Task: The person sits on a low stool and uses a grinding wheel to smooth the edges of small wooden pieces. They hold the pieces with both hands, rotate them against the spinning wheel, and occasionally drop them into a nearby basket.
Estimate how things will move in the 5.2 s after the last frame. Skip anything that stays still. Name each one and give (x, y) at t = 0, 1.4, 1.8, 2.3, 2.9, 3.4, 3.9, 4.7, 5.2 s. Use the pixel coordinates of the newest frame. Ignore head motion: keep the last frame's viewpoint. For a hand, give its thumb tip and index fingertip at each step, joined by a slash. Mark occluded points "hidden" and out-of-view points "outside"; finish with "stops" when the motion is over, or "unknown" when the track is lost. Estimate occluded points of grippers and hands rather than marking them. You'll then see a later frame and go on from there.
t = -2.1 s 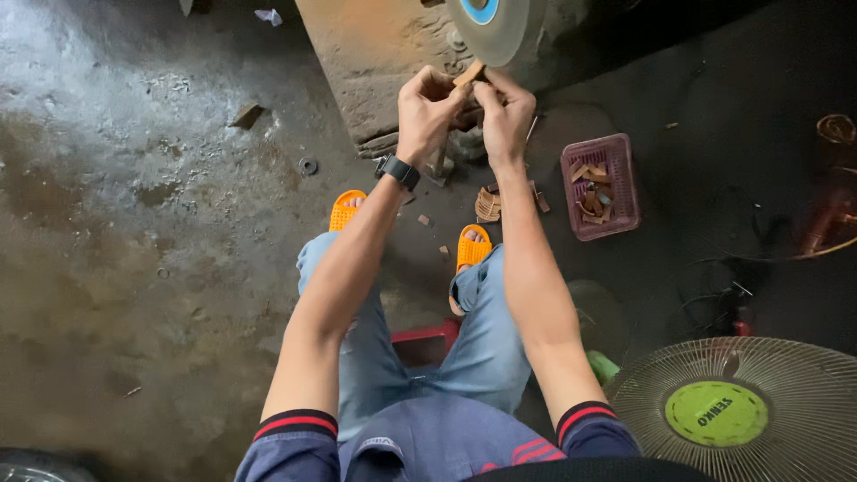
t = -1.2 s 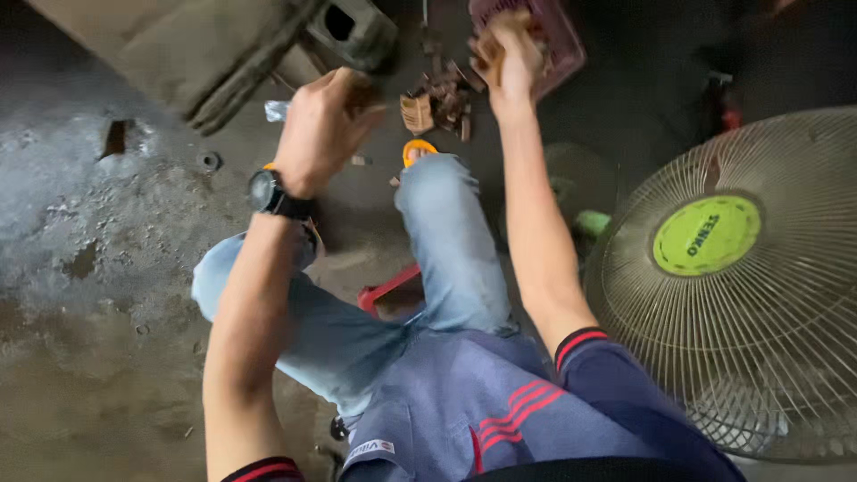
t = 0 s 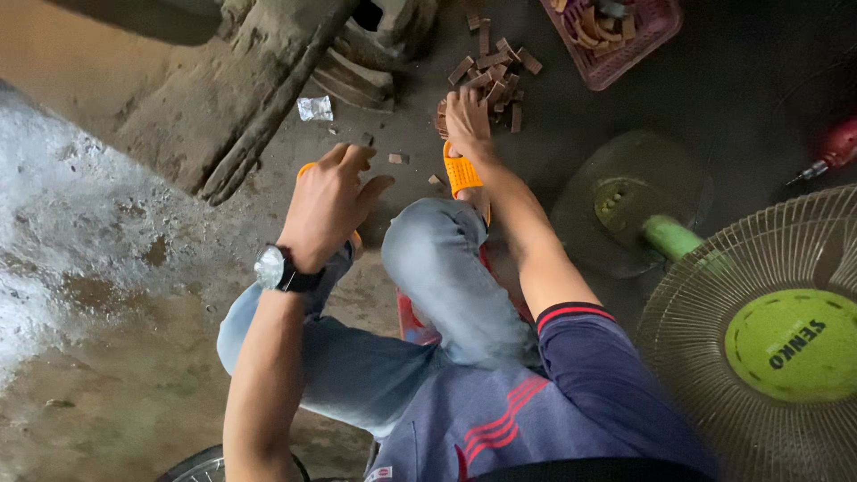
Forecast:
stacked bundle of wooden pieces: (447, 118) (376, 443) (382, 456) (391, 436) (391, 453) (407, 434) (424, 395) (368, 180) (400, 207)
handful of curved wooden pieces: hidden hidden hidden hidden hidden hidden (425, 350) (524, 344) (429, 300)
left hand: (388, 182)/(372, 161) (415, 414)/(408, 345) (431, 428)/(412, 354) (432, 400)/(425, 333) (421, 388)/(433, 328) (430, 364)/(441, 312) (426, 345)/(448, 303) (383, 151)/(358, 160) (346, 154)/(341, 142)
right hand: (451, 150)/(454, 100) (422, 384)/(412, 332) (433, 417)/(418, 347) (429, 416)/(427, 348) (406, 420)/(423, 366) (424, 337)/(446, 356) (431, 303)/(458, 320) (502, 258)/(511, 307) (418, 220)/(437, 262)

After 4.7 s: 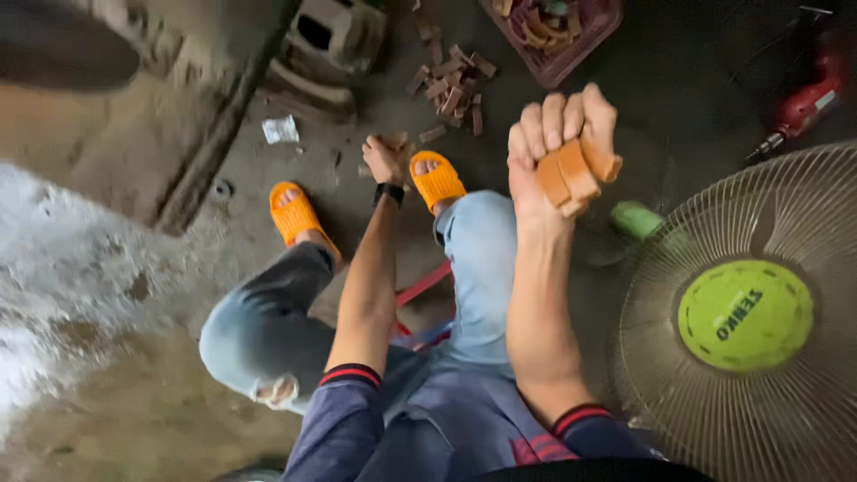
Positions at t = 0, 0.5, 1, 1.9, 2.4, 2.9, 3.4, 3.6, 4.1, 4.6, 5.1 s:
stacked bundle of wooden pieces: (398, 150) (461, 126) stops
handful of curved wooden pieces: (576, 174) (504, 145) (437, 190) (437, 67) outside outside outside outside outside outside outside
small curved wooden piece: hidden hidden hidden (473, 0) outside outside outside outside outside outside outside
left hand: (407, 143)/(384, 144) (408, 99)/(405, 93) (432, 150)/(476, 146) (412, 13)/(444, 35) outside outside outside outside outside outside outside
right hand: (585, 88)/(574, 140) (531, 58)/(524, 108) (386, 148)/(418, 149) (481, 24)/(473, 18) outside outside outside outside outside outside outside

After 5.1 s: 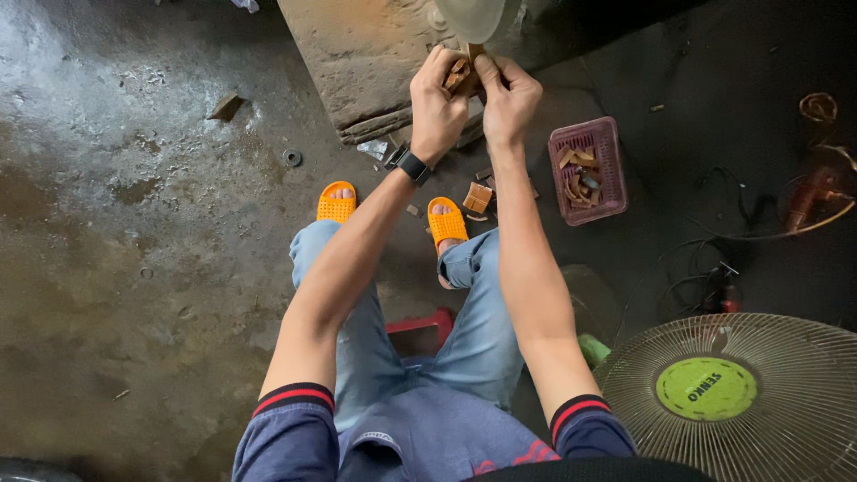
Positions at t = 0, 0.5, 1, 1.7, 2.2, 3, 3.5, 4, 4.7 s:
handful of curved wooden pieces: (457, 75) (452, 76) (463, 74) (449, 108) (422, 75) (421, 63) (438, 66) (430, 68) (426, 66)
small curved wooden piece: (475, 54) (469, 51) (481, 55) (465, 87) (462, 54) (449, 47) (469, 56) (463, 56) (457, 57)
left hand: (467, 81)/(468, 68) (463, 78)/(462, 69) (477, 73)/(474, 65) (455, 107)/(452, 101) (450, 67)/(446, 63) (443, 56)/(440, 63) (473, 62)/(459, 65) (464, 61)/(438, 79) (457, 63)/(436, 74)
right hand: (480, 58)/(476, 61) (472, 58)/(470, 55) (486, 54)/(482, 59) (460, 87)/(455, 96) (471, 61)/(468, 61) (467, 49)/(461, 54) (490, 56)/(479, 43) (474, 67)/(462, 43) (470, 65)/(459, 56)

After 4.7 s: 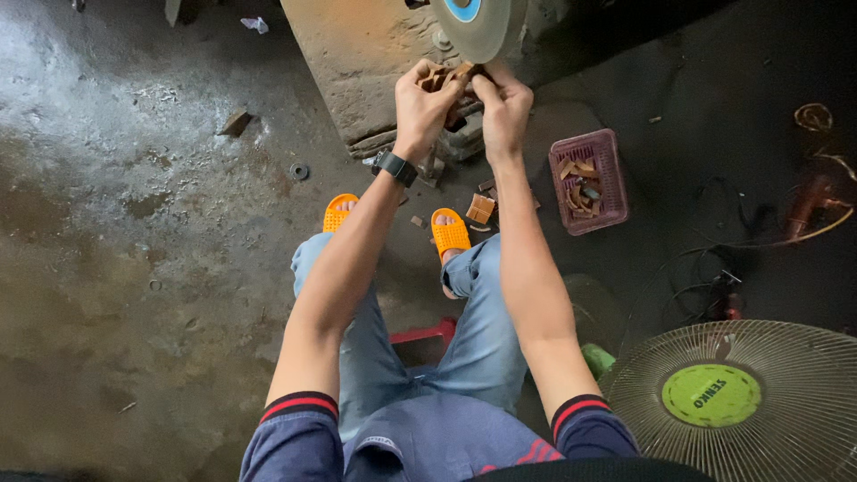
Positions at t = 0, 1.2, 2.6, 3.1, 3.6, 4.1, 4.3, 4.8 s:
handful of curved wooden pieces: (433, 79) (431, 68) (424, 82) (427, 76) (442, 136) (457, 131) (447, 104) (459, 90)
small curved wooden piece: (463, 71) (464, 56) (460, 66) (460, 64) (491, 121) hidden hidden hidden
small curved wooden piece: hidden hidden hidden hidden hidden (481, 107) (474, 88) (480, 69)
left hand: (463, 76)/(442, 87) (456, 62)/(452, 68) (452, 81)/(438, 86) (452, 75)/(439, 82) (452, 98)/(460, 121) (483, 116)/(484, 118) (479, 106)/(474, 96) (473, 95)/(478, 83)
right hand: (475, 79)/(465, 70) (481, 60)/(477, 53) (471, 79)/(463, 53) (473, 72)/(461, 54) (458, 126)/(458, 119) (487, 98)/(480, 100) (482, 99)/(482, 113) (488, 74)/(482, 73)

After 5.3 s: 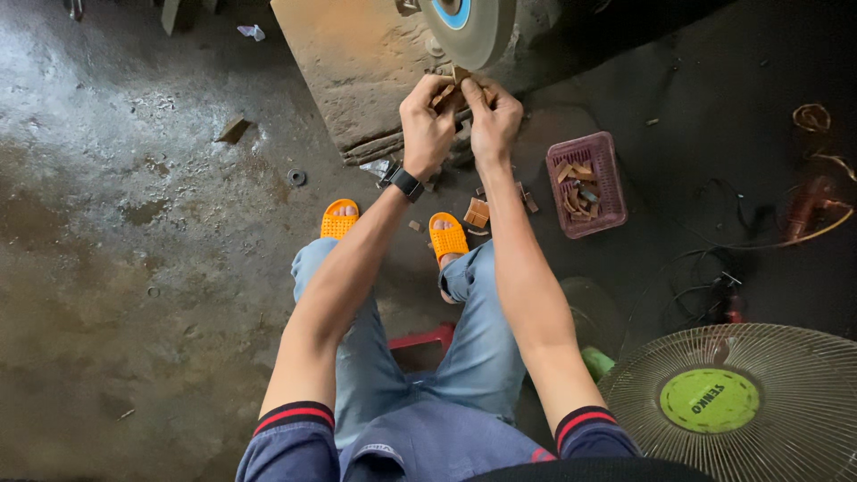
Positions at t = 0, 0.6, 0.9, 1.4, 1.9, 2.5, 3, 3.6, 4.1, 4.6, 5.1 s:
handful of curved wooden pieces: (442, 96) (445, 95) (447, 95) (452, 94) (447, 95) (437, 113) (426, 108) (420, 83) (422, 84) (430, 97) (425, 98)
small curved wooden piece: (461, 76) (462, 75) (464, 76) (469, 77) (463, 74) (453, 90) (468, 93) (450, 66) (451, 68) (462, 80) (456, 80)
left hand: (456, 95)/(457, 90) (454, 98)/(460, 88) (455, 98)/(460, 89) (461, 97)/(466, 87) (456, 98)/(461, 86) (442, 109)/(442, 101) (454, 104)/(426, 73) (444, 73)/(445, 73) (445, 77)/(441, 82) (456, 89)/(450, 92) (452, 94)/(439, 104)
right hand: (466, 80)/(473, 108) (468, 79)/(465, 79) (470, 79)/(467, 74) (478, 77)/(473, 81) (471, 77)/(466, 76) (451, 92)/(452, 103) (470, 95)/(471, 95) (468, 71)/(470, 84) (470, 71)/(471, 85) (475, 84)/(469, 75) (467, 89)/(478, 108)

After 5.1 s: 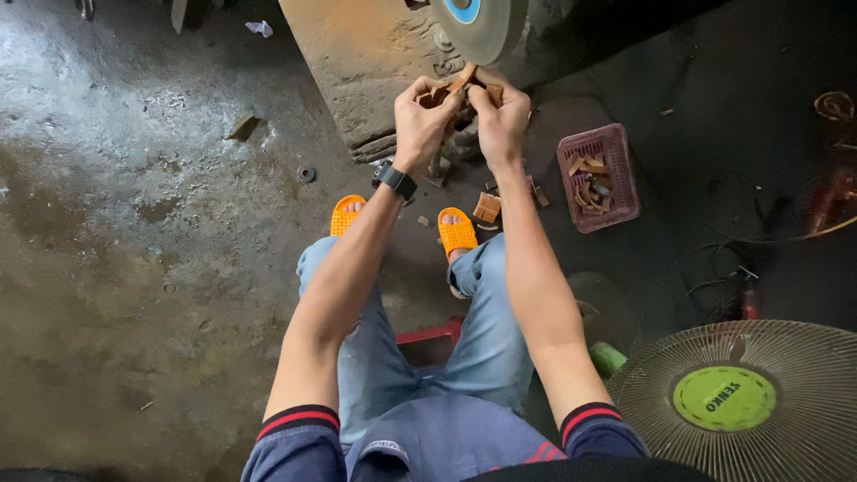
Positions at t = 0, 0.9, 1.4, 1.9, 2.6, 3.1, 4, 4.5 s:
handful of curved wooden pieces: (431, 96) (435, 90) (428, 111) (445, 83) (431, 93) (429, 90) (422, 88) (420, 96)
small curved wooden piece: (462, 78) (462, 77) (455, 100) (489, 72) (462, 78) (461, 76) (453, 74) (452, 78)
left hand: (458, 92)/(445, 103) (462, 82)/(446, 95) (456, 108)/(455, 99) (476, 71)/(474, 79) (460, 85)/(449, 90) (456, 87)/(445, 93) (448, 88)/(439, 89) (440, 98)/(431, 100)
right hand: (474, 86)/(484, 106) (475, 81)/(496, 108) (469, 112)/(459, 95) (506, 70)/(500, 71) (482, 79)/(476, 76) (475, 83)/(471, 91) (464, 86)/(454, 67) (461, 85)/(460, 67)

